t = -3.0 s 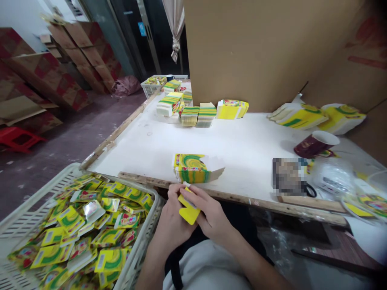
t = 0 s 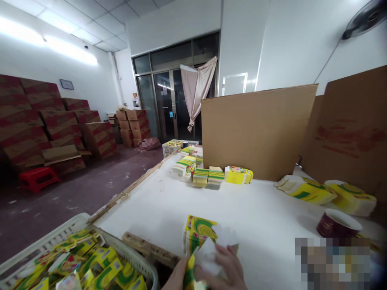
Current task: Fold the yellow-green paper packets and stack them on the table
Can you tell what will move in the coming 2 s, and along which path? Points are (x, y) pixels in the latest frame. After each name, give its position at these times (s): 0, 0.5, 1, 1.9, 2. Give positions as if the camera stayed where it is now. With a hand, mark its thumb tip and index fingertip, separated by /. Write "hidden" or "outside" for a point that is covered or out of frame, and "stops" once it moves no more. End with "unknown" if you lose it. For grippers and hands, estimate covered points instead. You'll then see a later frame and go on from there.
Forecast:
yellow-green paper packet: (197, 270) (199, 272) (202, 274) (152, 255) (183, 267)

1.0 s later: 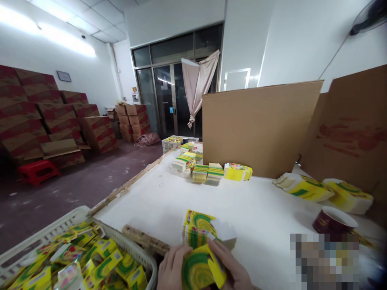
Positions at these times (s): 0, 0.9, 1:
yellow-green paper packet: (201, 267) (151, 249) (182, 261)
left hand: (201, 277)/(190, 251) (164, 258)/(155, 238) (180, 274)/(174, 246)
right hand: (208, 275)/(203, 244) (208, 251)/(203, 224) (201, 257)/(195, 227)

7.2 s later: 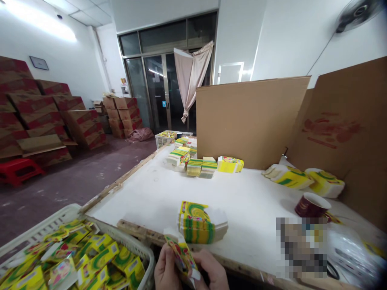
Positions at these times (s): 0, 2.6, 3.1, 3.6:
yellow-green paper packet: (183, 259) (180, 263) (180, 265) (176, 262)
right hand: (192, 271)/(184, 263) (199, 272)/(198, 244) (196, 283)/(189, 267) (191, 273)/(188, 240)

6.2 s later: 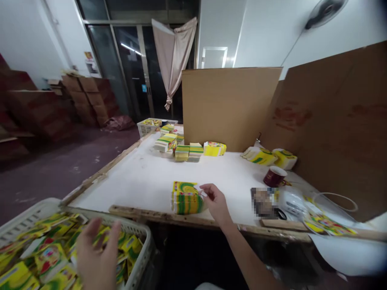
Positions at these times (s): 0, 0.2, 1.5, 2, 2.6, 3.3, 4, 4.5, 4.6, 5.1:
yellow-green paper packet: (187, 188) (186, 188) (168, 219) (181, 219) (184, 219) (169, 220) (160, 231) (154, 232) (151, 233) (154, 230)
right hand: (205, 193)/(201, 188) (198, 193)/(194, 185) (181, 218)/(182, 219) (187, 223)/(185, 206) (183, 221)/(179, 201) (182, 215)/(184, 193) (175, 231)/(176, 202) (170, 240)/(163, 217) (170, 240)/(161, 219) (165, 242)/(160, 232)

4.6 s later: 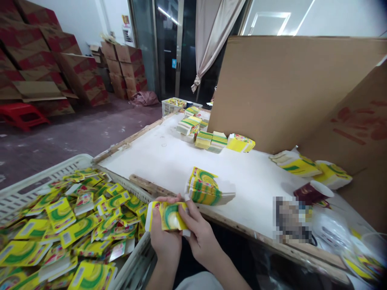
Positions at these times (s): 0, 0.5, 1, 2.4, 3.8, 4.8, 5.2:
yellow-green paper packet: (167, 217) (171, 215) hidden (106, 223) stops
yellow-green paper packet: (205, 178) (205, 178) (205, 178) (165, 212) (201, 215) (172, 213) (170, 213)
left hand: (155, 207)/(164, 202) (158, 204)/(168, 201) (139, 193)/(97, 195) (154, 205)/(170, 202) (202, 229)/(204, 208) (153, 209)/(169, 198) (152, 210)/(169, 199)
right hand: (185, 229)/(179, 206) (180, 230)/(177, 219) (214, 191)/(211, 179) (178, 243)/(178, 216) (202, 210)/(199, 189) (180, 232)/(180, 219) (185, 234)/(180, 214)

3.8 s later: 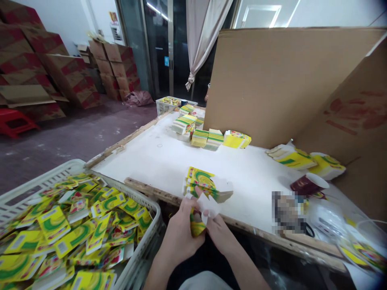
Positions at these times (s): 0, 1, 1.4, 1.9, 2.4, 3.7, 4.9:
yellow-green paper packet: (198, 216) (168, 217) (165, 217) (137, 209) hidden hidden hidden
yellow-green paper packet: (202, 177) (202, 177) (202, 177) (202, 177) (203, 175) (176, 207) (201, 217)
left hand: (201, 230)/(202, 208) (148, 214)/(165, 201) (147, 215)/(165, 202) (104, 220)/(130, 197) (144, 200)/(154, 193) (165, 207)/(171, 194) (202, 231)/(204, 203)
right hand: (199, 211)/(196, 189) (178, 236)/(176, 222) (183, 237)/(177, 217) (197, 202)/(201, 179) (215, 189)/(212, 176) (183, 226)/(184, 210) (201, 208)/(192, 194)

